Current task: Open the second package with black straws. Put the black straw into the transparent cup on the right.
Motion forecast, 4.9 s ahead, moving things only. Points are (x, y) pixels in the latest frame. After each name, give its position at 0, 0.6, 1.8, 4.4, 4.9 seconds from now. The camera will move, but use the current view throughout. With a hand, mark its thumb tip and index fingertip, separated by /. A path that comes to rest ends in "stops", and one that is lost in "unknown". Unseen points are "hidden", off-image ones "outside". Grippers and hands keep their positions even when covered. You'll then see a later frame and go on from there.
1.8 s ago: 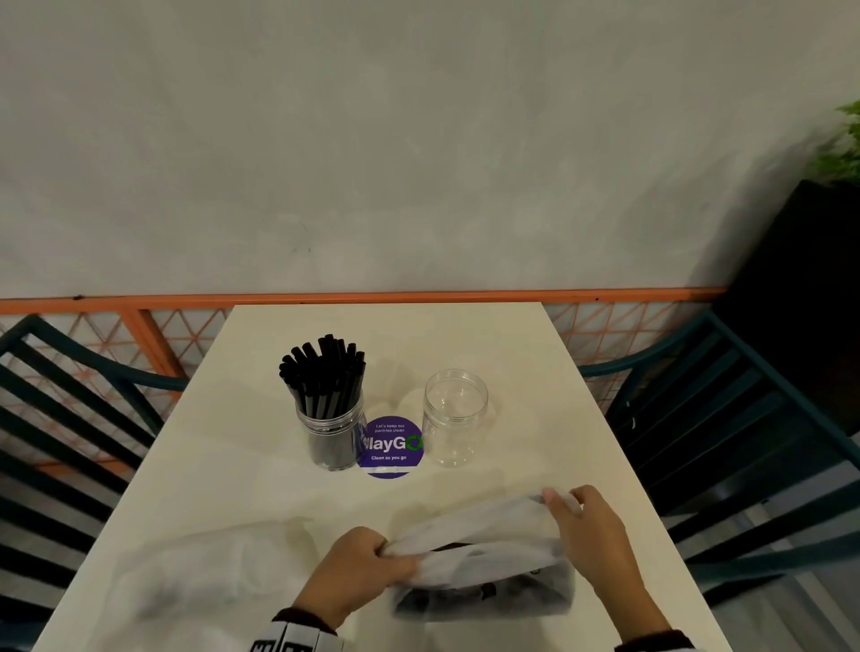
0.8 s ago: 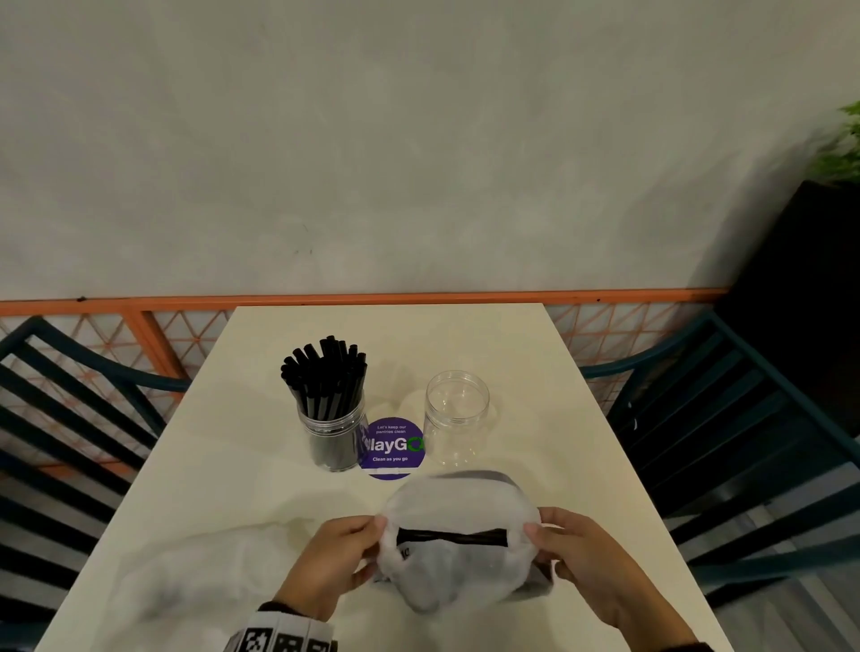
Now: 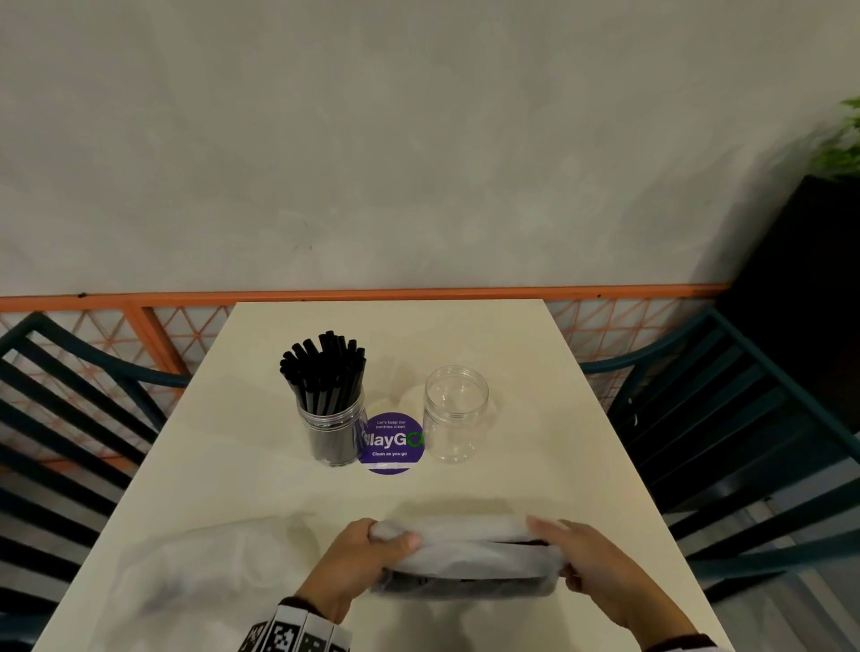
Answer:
translucent white plastic straw package: (468, 555) (468, 549) (485, 531) (461, 527) (468, 525)
bundle of thin black straws: (468, 581) (467, 576) (489, 548) (489, 492) (502, 493)
left hand: (425, 537)/(407, 548) (380, 541)/(409, 551) (414, 537)/(428, 507) (410, 493)/(421, 489) (421, 483)/(413, 497)
right hand: (529, 518)/(535, 550) (562, 530)/(555, 538) (415, 551)/(416, 516) (461, 507)/(464, 466) (475, 515)/(472, 474)

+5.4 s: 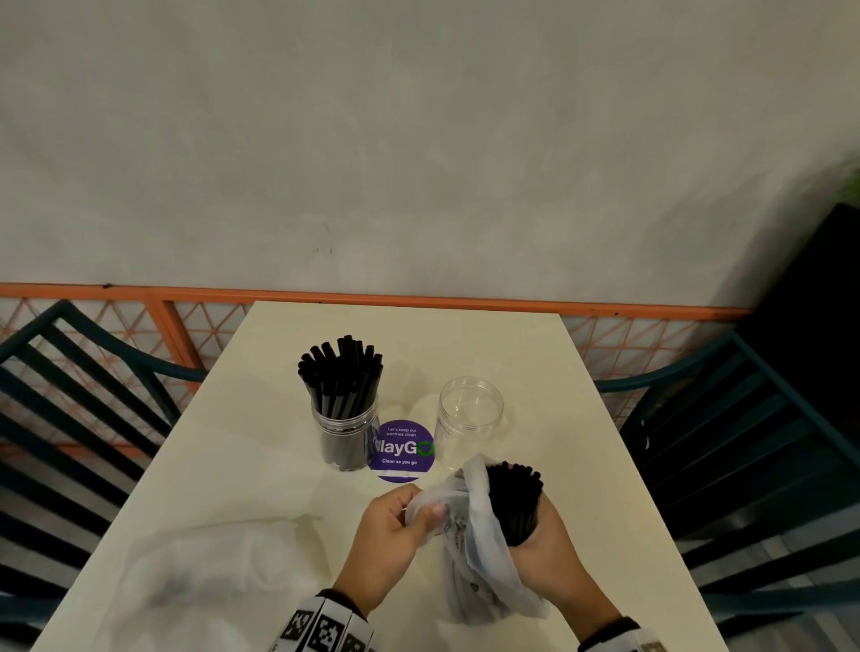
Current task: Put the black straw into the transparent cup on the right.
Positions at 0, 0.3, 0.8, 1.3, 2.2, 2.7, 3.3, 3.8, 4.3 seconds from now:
translucent white plastic straw package: (477, 548) (459, 552) (451, 554) (453, 552) (475, 540) (464, 535) (475, 542) (486, 561) (486, 566)
bundle of thin black straws: (511, 511) (491, 512) (494, 512) (487, 507) (458, 471) (449, 461) (474, 473) (493, 491) (475, 467)
left hand: (450, 503)/(447, 513) (425, 505)/(435, 478) (436, 512)/(452, 514) (409, 500)/(420, 501) (474, 542)/(449, 520) (469, 540)/(451, 544) (480, 507)/(439, 462) (499, 456)/(491, 423) (521, 479)/(475, 427)
right hand: (464, 539)/(485, 484) (463, 558)/(487, 494) (471, 571)/(484, 489) (495, 587)/(496, 511) (493, 532)/(515, 529) (491, 534)/(480, 507) (510, 547)/(505, 535) (495, 562)/(497, 555) (494, 561)/(501, 565)

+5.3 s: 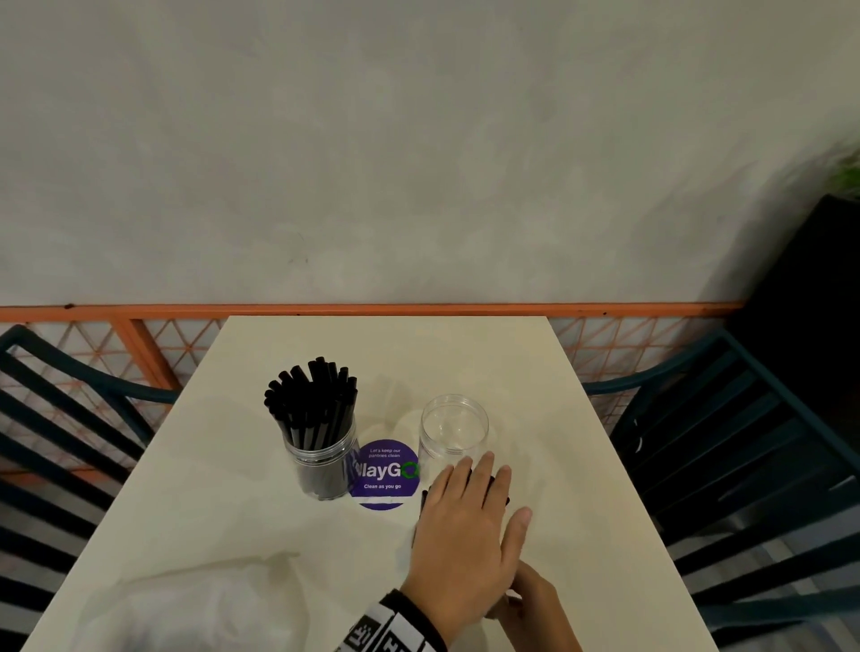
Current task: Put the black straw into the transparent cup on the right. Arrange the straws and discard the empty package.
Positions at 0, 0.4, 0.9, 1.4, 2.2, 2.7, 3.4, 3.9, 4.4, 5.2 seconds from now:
translucent white plastic straw package: (526, 520) (546, 481) (558, 344) (527, 323) (476, 331) (479, 292) (613, 348) hidden hidden outside
bundle of thin black straws: (484, 471) (496, 460) (496, 396) (491, 404) (474, 429) (475, 405) stops
left hand: (526, 507)/(516, 496) (459, 415)/(477, 377) (497, 418)/(441, 371) (494, 434)/(447, 390) (504, 435)/(453, 399) (482, 421)/(445, 389) (431, 376)/(439, 378) unknown
right hand: (489, 593)/(481, 586) (563, 503)/(552, 489) (554, 388)/(547, 374) (536, 383)/(527, 367) (494, 411)/(480, 414) (503, 357)/(487, 361) (629, 406)/(653, 372) unknown

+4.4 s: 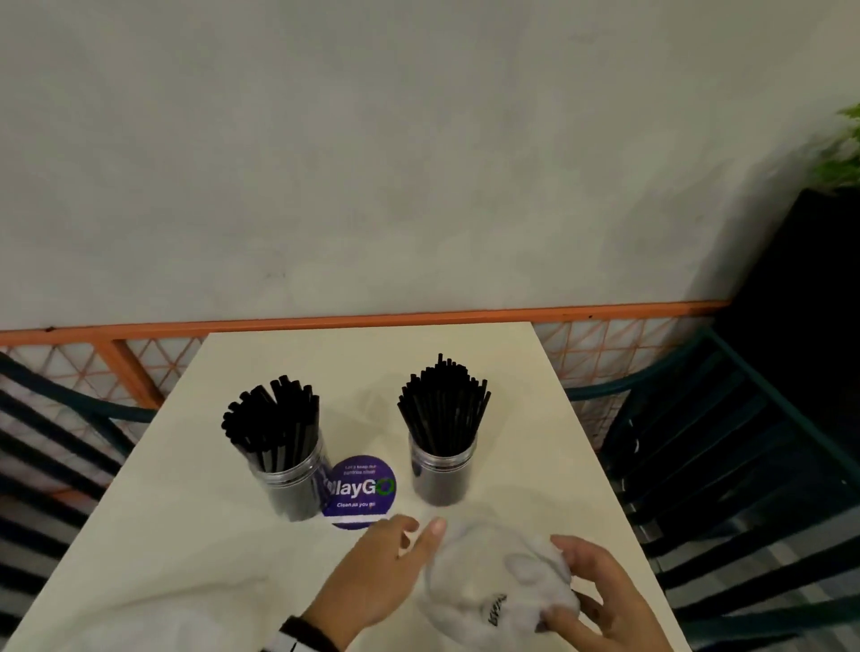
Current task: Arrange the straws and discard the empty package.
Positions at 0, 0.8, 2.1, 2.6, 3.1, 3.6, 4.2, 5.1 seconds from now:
bundle of thin black straws: (442, 419) (442, 419) (442, 419) (442, 419) (442, 419) (438, 414) (425, 426) (427, 419)

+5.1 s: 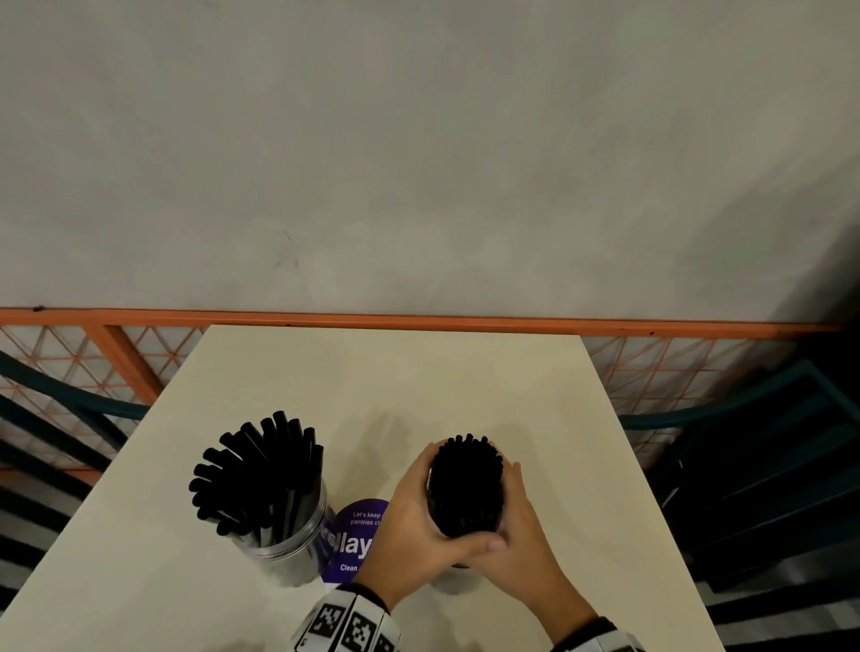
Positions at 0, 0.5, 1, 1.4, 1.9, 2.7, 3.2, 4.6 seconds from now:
left hand: (509, 542)/(461, 442) (378, 642)/(344, 586) (222, 585)/(195, 478) (286, 527)/(247, 422) (277, 543)/(246, 433) outside/(178, 510) outside unknown
right hand: (423, 531)/(459, 444) (491, 651)/outside (219, 610)/(292, 481) (203, 547)/(272, 420) (223, 538)/(279, 433) (260, 633)/(312, 546) outside outside

